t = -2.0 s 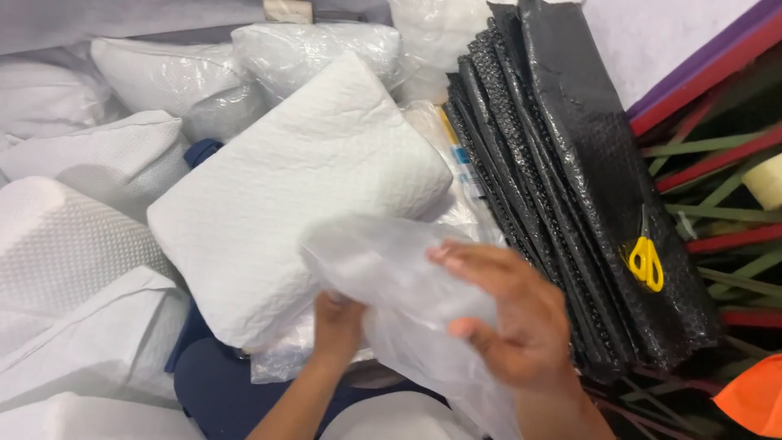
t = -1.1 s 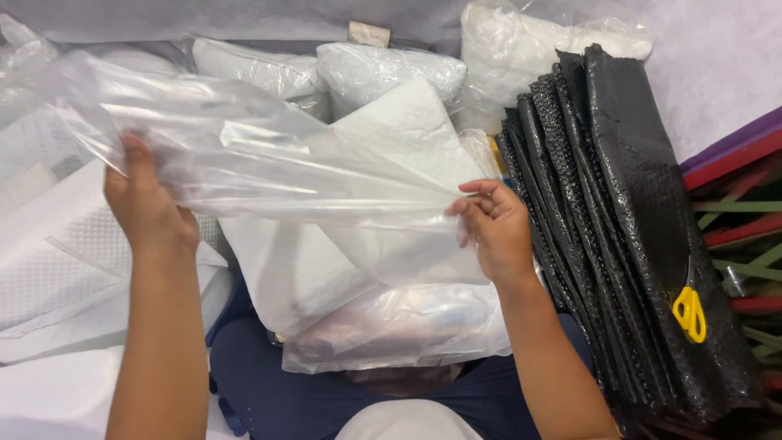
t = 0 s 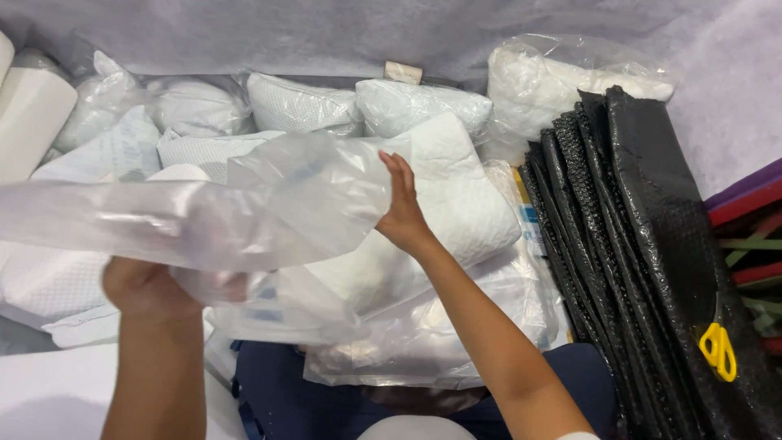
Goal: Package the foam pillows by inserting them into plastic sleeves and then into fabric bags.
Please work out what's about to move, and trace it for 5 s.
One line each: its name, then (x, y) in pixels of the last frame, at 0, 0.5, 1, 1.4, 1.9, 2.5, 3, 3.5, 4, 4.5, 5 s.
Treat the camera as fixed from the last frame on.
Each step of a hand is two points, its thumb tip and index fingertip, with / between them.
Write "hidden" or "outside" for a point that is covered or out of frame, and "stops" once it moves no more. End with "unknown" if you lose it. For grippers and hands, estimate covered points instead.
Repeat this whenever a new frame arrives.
clear plastic sleeve: (220, 226) (172, 198) (259, 143) (296, 265) (320, 241) (380, 235) (272, 122) (340, 154) (357, 166) stops
right hand: (356, 216)/(382, 153) (418, 177)/(433, 181) (444, 151)/(452, 166) (446, 146)/(440, 149) (461, 145)/(463, 148) (503, 200)/(503, 185) (501, 185)/(505, 189) (478, 179)/(473, 191) (464, 186)/(476, 179) (475, 173)/(469, 182) (460, 199)/(466, 200)

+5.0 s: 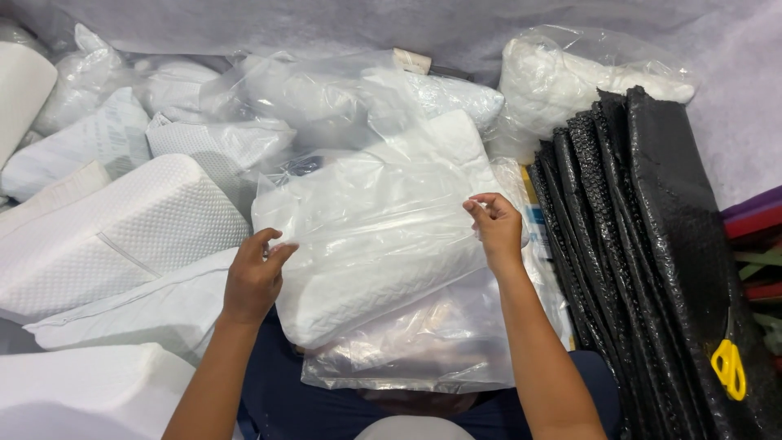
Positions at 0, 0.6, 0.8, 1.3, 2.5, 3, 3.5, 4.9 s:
white quilted foam pillow: (379, 230) (381, 230) (380, 233) (386, 301) (360, 304) (360, 304) (360, 300) (346, 253)
clear plastic sleeve: (354, 165) (357, 177) (353, 179) (335, 200) (307, 206) (314, 194) (311, 179) (272, 106)
left hand: (279, 248)/(291, 246) (249, 267)/(249, 266) (248, 266)/(259, 268) (212, 225)/(235, 226) (217, 322)/(190, 314) (216, 308)/(222, 304) (207, 274)/(219, 271) (83, 154)/(80, 122)
right hand: (467, 200)/(473, 201) (509, 192)/(521, 192) (497, 216)/(513, 215) (500, 359)/(515, 372) (433, 249)/(432, 249) (444, 245)/(441, 220) (420, 197)/(421, 193) (459, 89)/(437, 78)

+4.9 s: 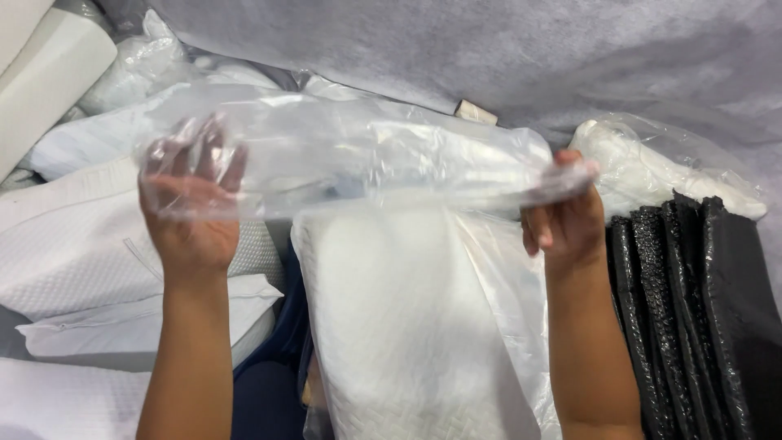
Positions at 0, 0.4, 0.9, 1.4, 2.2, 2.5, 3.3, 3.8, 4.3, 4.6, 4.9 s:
white quilted foam pillow: (409, 336) (409, 336) (400, 296) (425, 322) (441, 364) (434, 359) (435, 365) (435, 365) (444, 367) stops
clear plastic sleeve: (360, 153) (365, 151) (359, 145) (394, 160) (429, 196) (435, 201) (447, 281) (453, 297) (452, 313) (442, 332) (445, 342)
left hand: (166, 184)/(170, 148) (270, 238)/(281, 223) (282, 211)/(300, 205) (285, 222)/(301, 207) (352, 285)/(335, 252) (336, 259)/(326, 225) (325, 370)/(345, 384) (298, 383)/(315, 349) (386, 328)/(363, 298) (360, 402)/(341, 357) (356, 320)/(339, 295)
right hand: (577, 185)/(554, 167) (464, 208)/(455, 197) (453, 192)/(443, 181) (507, 223)/(496, 213) (536, 288)/(523, 272) (548, 290)/(549, 280) (542, 416)/(548, 421) (568, 410)/(560, 378) (521, 345)/(540, 321) (520, 406)/(533, 377) (554, 352)/(548, 348)

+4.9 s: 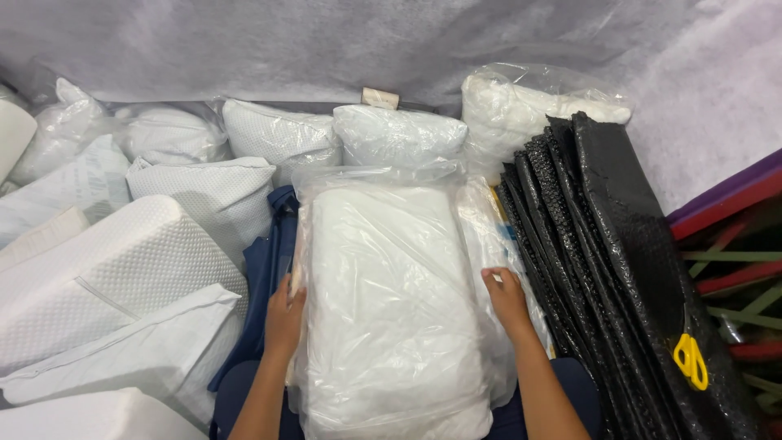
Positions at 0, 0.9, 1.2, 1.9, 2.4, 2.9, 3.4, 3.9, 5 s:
white quilted foam pillow: (393, 315) (392, 314) (388, 312) (388, 312) (389, 307) (385, 310) (382, 279) (374, 276) (386, 290)
clear plastic sleeve: (393, 293) (389, 306) (386, 307) (388, 305) (389, 300) (385, 304) (382, 276) (368, 289) (385, 307)
left hand: (303, 290)/(288, 277) (329, 323)/(308, 300) (322, 333)/(301, 301) (307, 255)/(296, 246) (322, 262)/(311, 252) (308, 359)/(290, 334) (309, 384)/(247, 301) (244, 379)/(229, 351) (354, 371)/(388, 358)
right hand: (485, 274)/(483, 275) (452, 307)/(473, 283) (455, 315)/(471, 289) (467, 227)/(475, 223) (472, 263)/(467, 262) (452, 342)/(472, 314) (504, 394)/(505, 298) (444, 341)/(488, 319) outside/(479, 438)

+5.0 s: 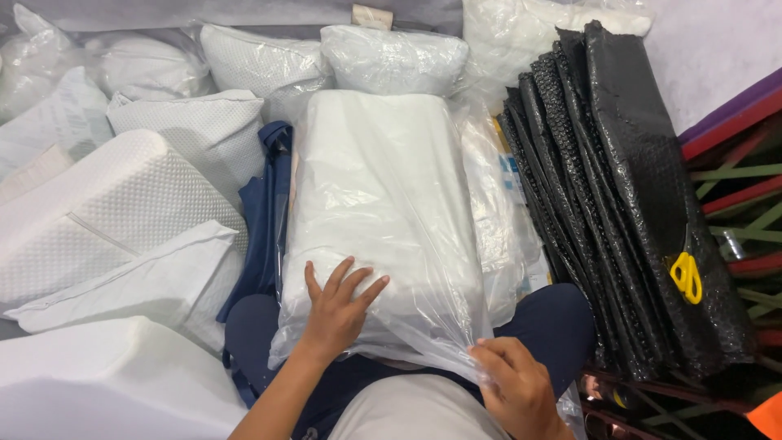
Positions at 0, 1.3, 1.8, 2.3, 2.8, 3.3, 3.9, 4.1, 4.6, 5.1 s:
white quilted foam pillow: (381, 218) (384, 225) (386, 228) (417, 179) (347, 229) (333, 227) (363, 143) (362, 147) (361, 160) (361, 160)
clear plastic sleeve: (381, 235) (384, 243) (386, 244) (419, 197) (352, 244) (342, 244) (367, 168) (365, 173) (367, 175) (370, 191)
left hand: (352, 296)/(385, 282) (325, 264)/(296, 239) (323, 283)/(295, 243) (343, 251)/(331, 206) (231, 234)/(233, 229) (288, 260)/(245, 236) (319, 189)/(266, 153) (322, 209)/(277, 186) (296, 311)/(285, 268) (282, 322)/(271, 306)
right hand: (493, 365)/(473, 349) (455, 248)/(479, 235) (449, 234)/(459, 213) (467, 185)/(497, 140) (420, 165)/(433, 136) (397, 239)/(418, 203) (433, 197)/(461, 168) (428, 191)/(458, 168) (450, 263)/(488, 232) (505, 298)/(498, 277)

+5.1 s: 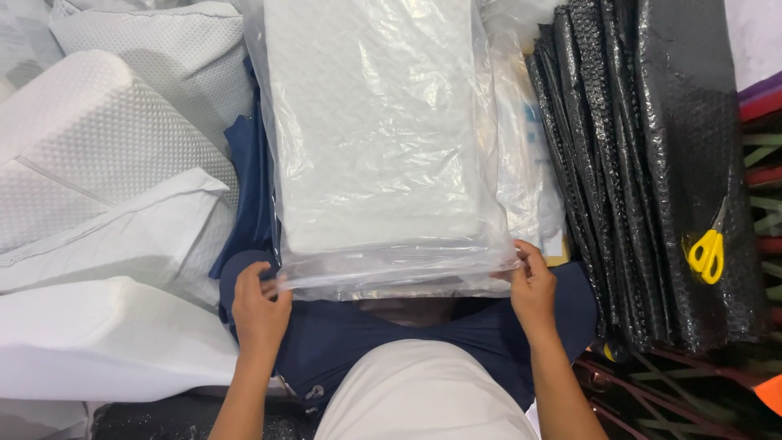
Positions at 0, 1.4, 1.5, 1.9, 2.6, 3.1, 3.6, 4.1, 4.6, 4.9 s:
white quilted foam pillow: (376, 116) (383, 131) (385, 138) (362, 170) stops
clear plastic sleeve: (379, 141) (384, 148) (384, 156) (380, 158) (354, 193) (359, 200) stops
left hand: (283, 283)/(269, 267) (296, 295)/(278, 256) (291, 306)/(270, 267) (285, 305)/(281, 273) (215, 366)/(213, 334) (216, 376)/(227, 352) (208, 386)/(210, 356) (216, 380)/(231, 373) (216, 362)/(230, 365) (197, 366)/(220, 343)
right hand: (518, 264)/(513, 243) (480, 267)/(494, 238) (488, 272)/(506, 240) (485, 282)/(489, 270) (511, 357)/(486, 324) (501, 374)/(492, 353) (497, 382)/(476, 354) (503, 374)/(499, 366) (499, 366)/(496, 358) (508, 366)/(489, 356)

